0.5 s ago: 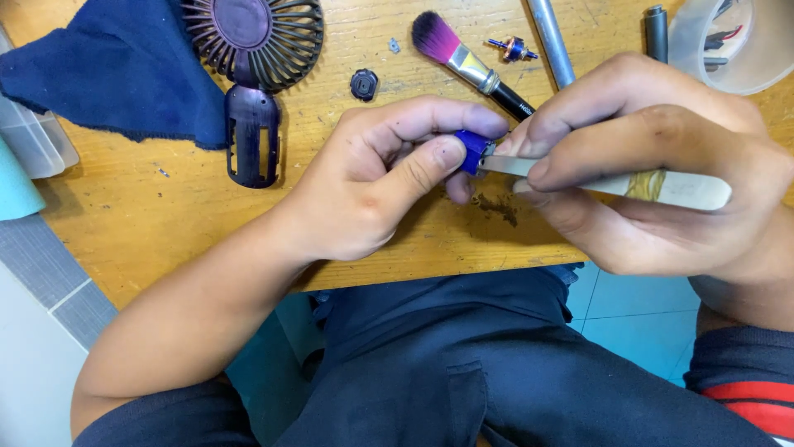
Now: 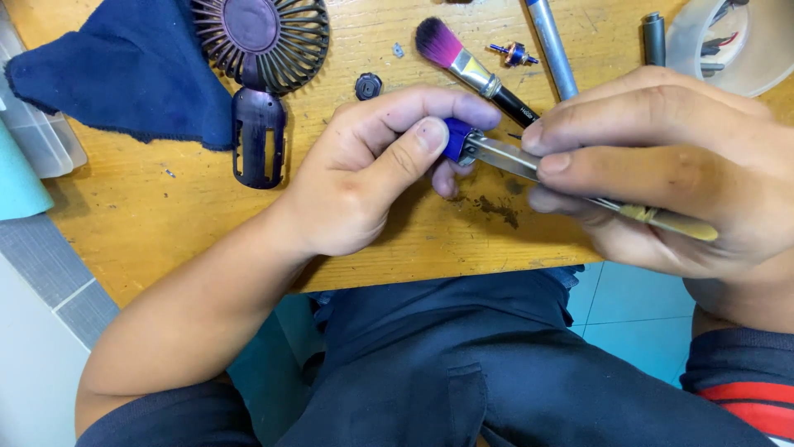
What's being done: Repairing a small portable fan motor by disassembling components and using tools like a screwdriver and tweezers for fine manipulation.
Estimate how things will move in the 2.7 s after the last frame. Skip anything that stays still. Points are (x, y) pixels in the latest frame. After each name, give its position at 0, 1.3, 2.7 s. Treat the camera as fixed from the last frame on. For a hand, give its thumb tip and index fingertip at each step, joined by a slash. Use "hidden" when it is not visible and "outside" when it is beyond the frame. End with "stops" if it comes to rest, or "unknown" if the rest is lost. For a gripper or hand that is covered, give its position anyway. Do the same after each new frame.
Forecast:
metal tweezers: (593, 192) (587, 203) (650, 142)
left hand: (437, 130)/(486, 117) (447, 149)/(466, 115) (472, 153)/(482, 97)
right hand: (536, 197)/(549, 165) (542, 210)/(564, 177) (653, 160)/(648, 124)

